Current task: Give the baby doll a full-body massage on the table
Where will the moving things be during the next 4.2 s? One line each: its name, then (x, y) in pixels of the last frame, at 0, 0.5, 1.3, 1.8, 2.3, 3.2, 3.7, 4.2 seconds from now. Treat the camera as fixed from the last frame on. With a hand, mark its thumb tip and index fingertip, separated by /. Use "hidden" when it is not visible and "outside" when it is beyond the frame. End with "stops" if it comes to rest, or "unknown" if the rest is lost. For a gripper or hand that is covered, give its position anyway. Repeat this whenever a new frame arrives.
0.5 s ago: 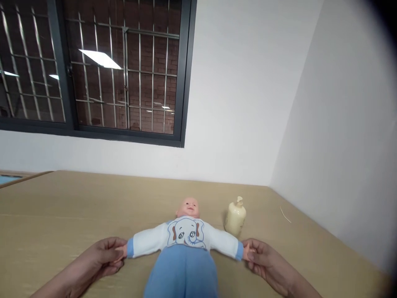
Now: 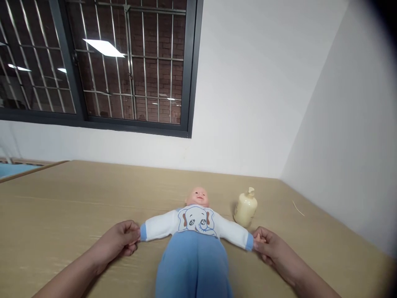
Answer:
baby doll in blue and white outfit: (195, 237) (196, 237) (195, 240) (195, 241) (196, 240) (196, 239) (197, 239) (199, 257)
right hand: (251, 240)/(256, 244) (256, 234)/(250, 237) (254, 234)/(255, 241) (258, 245)/(250, 231) (255, 233)/(247, 232) (253, 247)/(250, 238) (250, 250)/(247, 234) (250, 233)/(244, 226)

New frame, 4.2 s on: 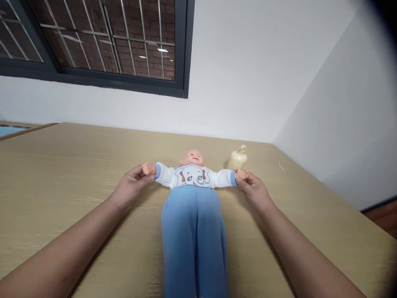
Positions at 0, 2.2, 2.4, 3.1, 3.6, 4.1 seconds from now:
left hand: (157, 175)/(154, 175) (166, 182)/(161, 174) (173, 192)/(178, 180) (168, 188)/(170, 177) (152, 178)/(152, 174) (160, 180)/(160, 175)
right hand: (236, 178)/(232, 174) (229, 182)/(230, 179) (216, 195)/(212, 183) (218, 198)/(214, 177) (233, 178)/(227, 176) (226, 181)/(226, 181)

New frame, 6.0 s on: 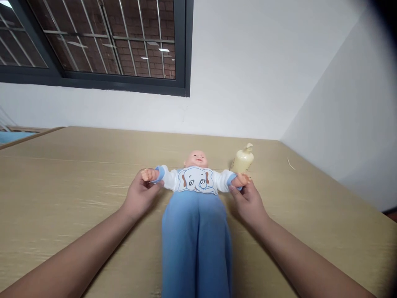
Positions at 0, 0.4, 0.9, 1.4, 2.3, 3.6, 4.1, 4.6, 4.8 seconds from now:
baby doll in blue and white outfit: (197, 199) (195, 207) (195, 206) (193, 201) (195, 197) (193, 198) (193, 197) (192, 199) (191, 203)
right hand: (231, 185)/(232, 176) (221, 201)/(212, 189) (221, 200)/(214, 185) (233, 184)/(230, 179) (229, 183)/(231, 176) (229, 181)/(230, 172) (236, 178)/(232, 176) (226, 186)/(229, 179) (222, 195)/(219, 180)

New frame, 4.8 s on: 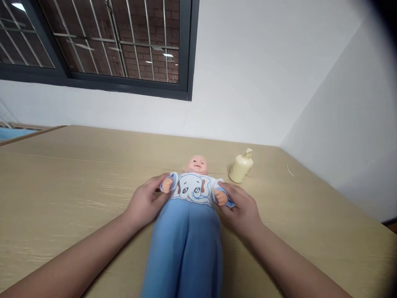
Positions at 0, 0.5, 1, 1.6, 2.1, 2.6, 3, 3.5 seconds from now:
baby doll in blue and white outfit: (189, 206) (191, 209) (194, 204) (195, 201) (196, 203) (195, 205) (194, 201) (195, 199)
left hand: (170, 189)/(172, 177) (170, 196)/(182, 182) (164, 182)/(162, 177) (159, 182)/(159, 178) (171, 194)/(176, 177) (170, 194)/(181, 179) (164, 184)/(162, 182) (140, 187)/(152, 174)
right hand: (220, 199)/(218, 184) (222, 208)/(204, 191) (228, 187)/(230, 180) (233, 183)/(233, 179) (223, 200)/(216, 183) (223, 203)/(209, 188) (227, 193)/(226, 182) (233, 191)/(230, 179)

